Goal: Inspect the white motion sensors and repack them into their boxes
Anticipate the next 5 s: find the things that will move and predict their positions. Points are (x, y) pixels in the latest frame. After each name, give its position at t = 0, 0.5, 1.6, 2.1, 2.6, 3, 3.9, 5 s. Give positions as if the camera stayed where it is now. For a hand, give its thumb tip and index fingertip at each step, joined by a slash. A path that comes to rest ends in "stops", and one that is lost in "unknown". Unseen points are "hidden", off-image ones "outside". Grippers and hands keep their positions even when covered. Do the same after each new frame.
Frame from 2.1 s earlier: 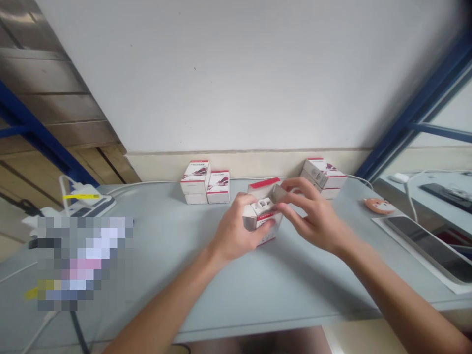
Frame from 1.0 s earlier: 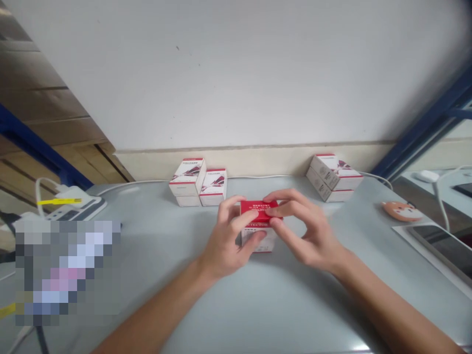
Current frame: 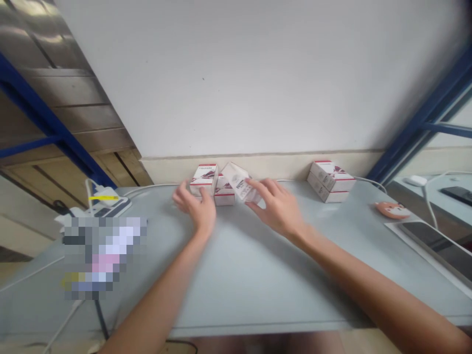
white and red product box: (240, 184) (223, 178) (230, 175) stops
white and red product box: (332, 176) (332, 176) hidden (269, 204) (284, 217) (274, 213) (272, 212) (264, 204)
small white mounting bracket: hidden hidden hidden hidden hidden (268, 220) (269, 205) (267, 205)
left hand: (202, 190)/(192, 181) (195, 187)/(198, 183) (256, 208)/(251, 194) (265, 219)/(251, 190) (277, 234)/(280, 215) (272, 231)/(273, 210) (270, 223)/(255, 203) (260, 214)/(259, 201)
right hand: (249, 202)/(245, 183) (223, 191)/(214, 184) unknown

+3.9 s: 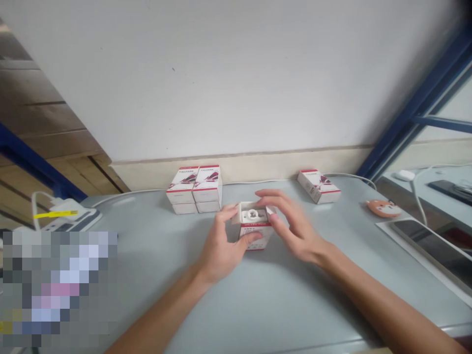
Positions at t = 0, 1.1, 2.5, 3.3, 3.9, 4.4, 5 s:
white and red product box: (254, 226) (245, 216) (238, 214) (239, 210) (244, 215) (245, 217) (242, 212)
small white mounting bracket: (253, 214) (251, 214) (256, 206) (275, 211) stops
left hand: (255, 234)/(237, 213) (243, 225)/(240, 213) (246, 221)/(240, 206) (241, 218)/(233, 202) (248, 226)/(248, 209) (246, 225)/(254, 210) (240, 218)/(245, 196)
right hand: (273, 215)/(259, 209) (260, 223)/(250, 208) (265, 218)/(259, 213) (282, 202)/(277, 202) (276, 206)/(266, 206) (269, 210)/(265, 215) (282, 200)/(276, 201)

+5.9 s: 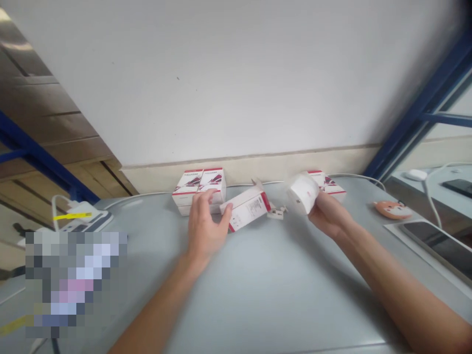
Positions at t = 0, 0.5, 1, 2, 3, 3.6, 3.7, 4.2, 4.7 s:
white motion sensor: (303, 194) (301, 194) (274, 216) (255, 232) (263, 248) (262, 256) stops
clear plastic bag: (299, 193) (298, 194) (277, 210) hidden (288, 196) stops
left hand: (228, 206)/(218, 191) (237, 217)/(234, 202) (262, 223)/(261, 217) (245, 219)/(267, 223) (256, 237)/(273, 239) (255, 241)/(268, 264) (255, 241)/(270, 265) (254, 241)/(271, 262) (254, 241)/(273, 262)
right hand: (298, 189)/(302, 184) (301, 191)/(305, 183) (291, 186)/(291, 194) (309, 192)/(316, 174) (318, 166)/(312, 175) (350, 157)/(351, 170) (351, 157)/(345, 168) (318, 170)/(320, 176) (320, 170)/(323, 176)

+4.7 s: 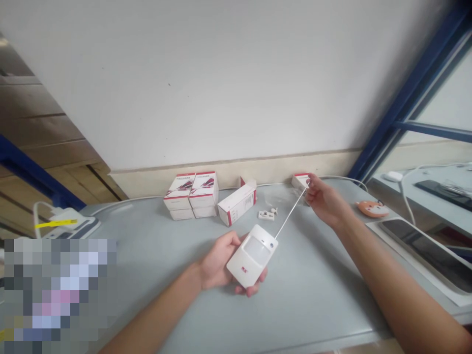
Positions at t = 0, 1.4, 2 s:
white motion sensor: (252, 257) (241, 238) (245, 234)
left hand: (245, 243)/(263, 263) (234, 231)/(254, 237) (237, 226)/(255, 232)
right hand: (307, 174)/(310, 179) (261, 215)/(256, 216) (291, 202)/(285, 193)

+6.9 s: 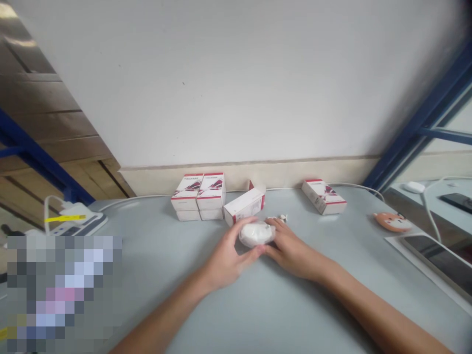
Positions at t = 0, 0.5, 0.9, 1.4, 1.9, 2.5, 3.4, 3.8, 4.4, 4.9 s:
white motion sensor: (256, 234) (246, 227) (233, 218) (238, 221) (246, 218) (249, 220) (247, 237) (252, 224) (242, 233) (245, 241)
clear plastic bag: (256, 233) (246, 224) (236, 219) (241, 221) (248, 218) (250, 220) (245, 239) (253, 224) (243, 233) (245, 239)
left hand: (264, 246)/(258, 220) (256, 232)/(251, 224) (227, 206)/(234, 199) (238, 213)/(237, 200) (249, 228)/(232, 195) (252, 236)/(229, 197) (242, 217)/(248, 217) (246, 238)/(249, 208) (235, 210)/(242, 231) (228, 208)/(246, 224)
right hand: (257, 246)/(258, 244) (258, 247)/(259, 246) (266, 221)/(261, 229) (259, 226)/(261, 234) (269, 221)/(266, 214) (270, 228)/(272, 220) (270, 222)/(275, 234) (272, 212)/(279, 227) (258, 254)/(269, 251) (250, 274)/(242, 236)

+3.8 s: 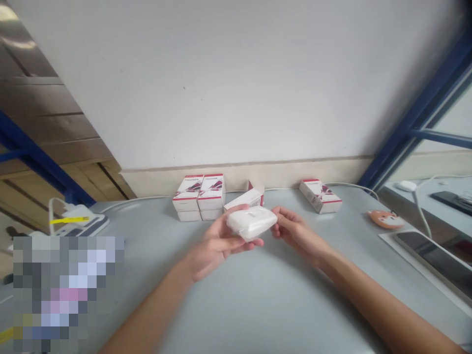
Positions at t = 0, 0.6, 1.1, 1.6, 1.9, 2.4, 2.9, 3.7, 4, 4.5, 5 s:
white and red product box: (245, 200) (245, 200) (245, 200) (240, 217) (242, 225) (241, 235) (240, 231) (245, 235) (247, 234) (261, 242) (258, 228)
white motion sensor: (251, 222) (242, 232) (244, 239) (279, 197) (281, 195) (274, 203) (269, 202) (270, 207) (266, 206) hidden hidden
clear plastic bag: (252, 222) (243, 232) (244, 237) (279, 195) (281, 193) (274, 201) (270, 200) (272, 204) (267, 204) (261, 202) (255, 200)
left hand: (245, 235)/(248, 207) (235, 209)/(241, 229) (228, 207)/(245, 223) (236, 225)/(231, 222) (236, 225)/(234, 218) (236, 227)/(234, 222) (235, 222)/(233, 218) (239, 227)/(235, 220) (240, 226)/(237, 220) (253, 239)/(249, 218) (258, 246)/(239, 204)
right hand: (270, 211)/(277, 225) (257, 251)/(268, 248) (250, 270)/(242, 234) (272, 213)/(282, 186) (272, 213)/(279, 188) (271, 226)/(264, 208) (281, 213)/(277, 188) (283, 205)/(285, 196) (285, 208)/(278, 201) (281, 224)/(268, 207) (274, 240)/(260, 221)

